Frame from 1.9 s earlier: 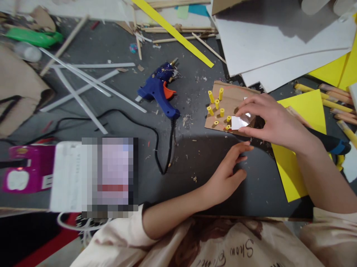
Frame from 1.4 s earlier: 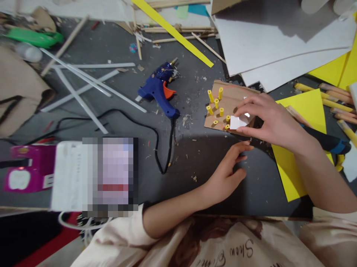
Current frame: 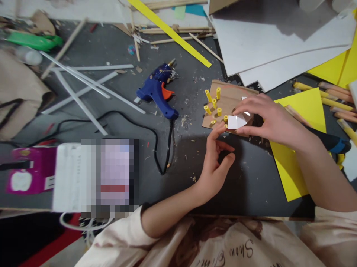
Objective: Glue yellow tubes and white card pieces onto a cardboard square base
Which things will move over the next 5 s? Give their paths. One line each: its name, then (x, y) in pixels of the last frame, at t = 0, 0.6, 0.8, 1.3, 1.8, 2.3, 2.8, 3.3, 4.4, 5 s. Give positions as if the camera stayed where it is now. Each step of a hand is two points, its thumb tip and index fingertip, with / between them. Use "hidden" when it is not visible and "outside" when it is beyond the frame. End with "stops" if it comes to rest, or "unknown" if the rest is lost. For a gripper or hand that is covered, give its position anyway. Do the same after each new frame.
left hand: (232, 153)/(227, 130) (233, 153)/(230, 128) (233, 154)/(230, 127) (234, 153)/(230, 126) (234, 151)/(227, 124) (234, 152)/(226, 121) (236, 156)/(237, 127) (236, 151)/(246, 123) (238, 150)/(243, 121) (237, 150)/(241, 123)
right hand: (236, 129)/(233, 118) (235, 120)/(234, 118) (234, 120)/(234, 119) (234, 119)/(232, 119) (234, 128)/(235, 121) (233, 129)/(234, 120) (244, 120)/(240, 118) stops

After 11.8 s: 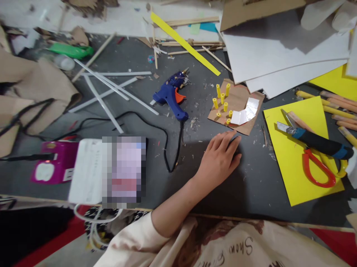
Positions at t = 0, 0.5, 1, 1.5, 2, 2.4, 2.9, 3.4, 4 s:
white card sheet: hidden hidden (269, 168) (255, 170) (292, 230) (242, 175) (234, 174) (235, 179) (235, 179)
blue and black utility knife: (316, 141) (316, 141) (316, 141) (316, 141) (316, 141) (316, 141) (316, 141) (308, 138) (265, 159)
left hand: (238, 153)/(240, 139) (237, 153)/(240, 141) (243, 162)/(243, 157) (229, 156)/(230, 136) (298, 266)/(305, 202) (226, 153)/(218, 135) (233, 170)/(237, 147) (240, 183)/(242, 161) (238, 184)/(241, 163)

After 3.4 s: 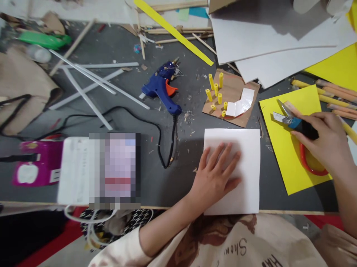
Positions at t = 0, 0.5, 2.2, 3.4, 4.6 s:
blue and black utility knife: (304, 128) (262, 149) hidden (228, 141) (246, 141)
right hand: (292, 130)/(297, 112) (259, 156)/(250, 142) unknown

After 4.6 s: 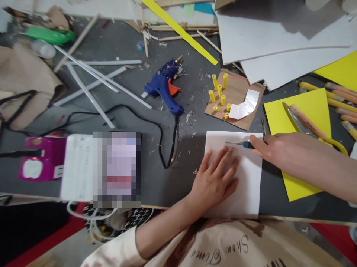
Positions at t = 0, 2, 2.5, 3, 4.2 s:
white card sheet: (234, 175) (234, 175) (234, 175) (234, 175) (236, 182)
blue and black utility knife: (248, 145) (283, 149) hidden hidden (317, 136)
left hand: (236, 178)/(238, 160) (236, 178)/(238, 160) (235, 177)/(238, 160) (235, 178)/(238, 160) (224, 145)/(227, 138)
right hand: (275, 148)/(253, 140) (318, 159)/(291, 155) unknown

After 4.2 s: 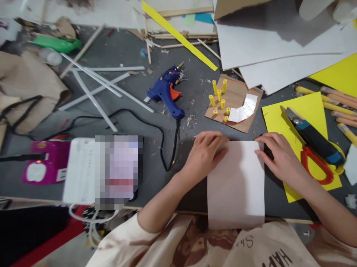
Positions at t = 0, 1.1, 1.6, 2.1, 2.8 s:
white card sheet: (236, 184) (238, 191) (263, 177) outside outside
narrow white card strip: hidden (230, 140) (216, 128) (223, 132) (223, 163)
left hand: (224, 147)/(227, 140) (213, 143)/(217, 144) (191, 140)/(191, 134) (198, 142)/(203, 132) (208, 178)/(215, 171)
right hand: (258, 149)/(255, 143) (254, 152)/(258, 144) (290, 152)/(280, 142) (330, 114)/(353, 91) (306, 140)/(315, 130)

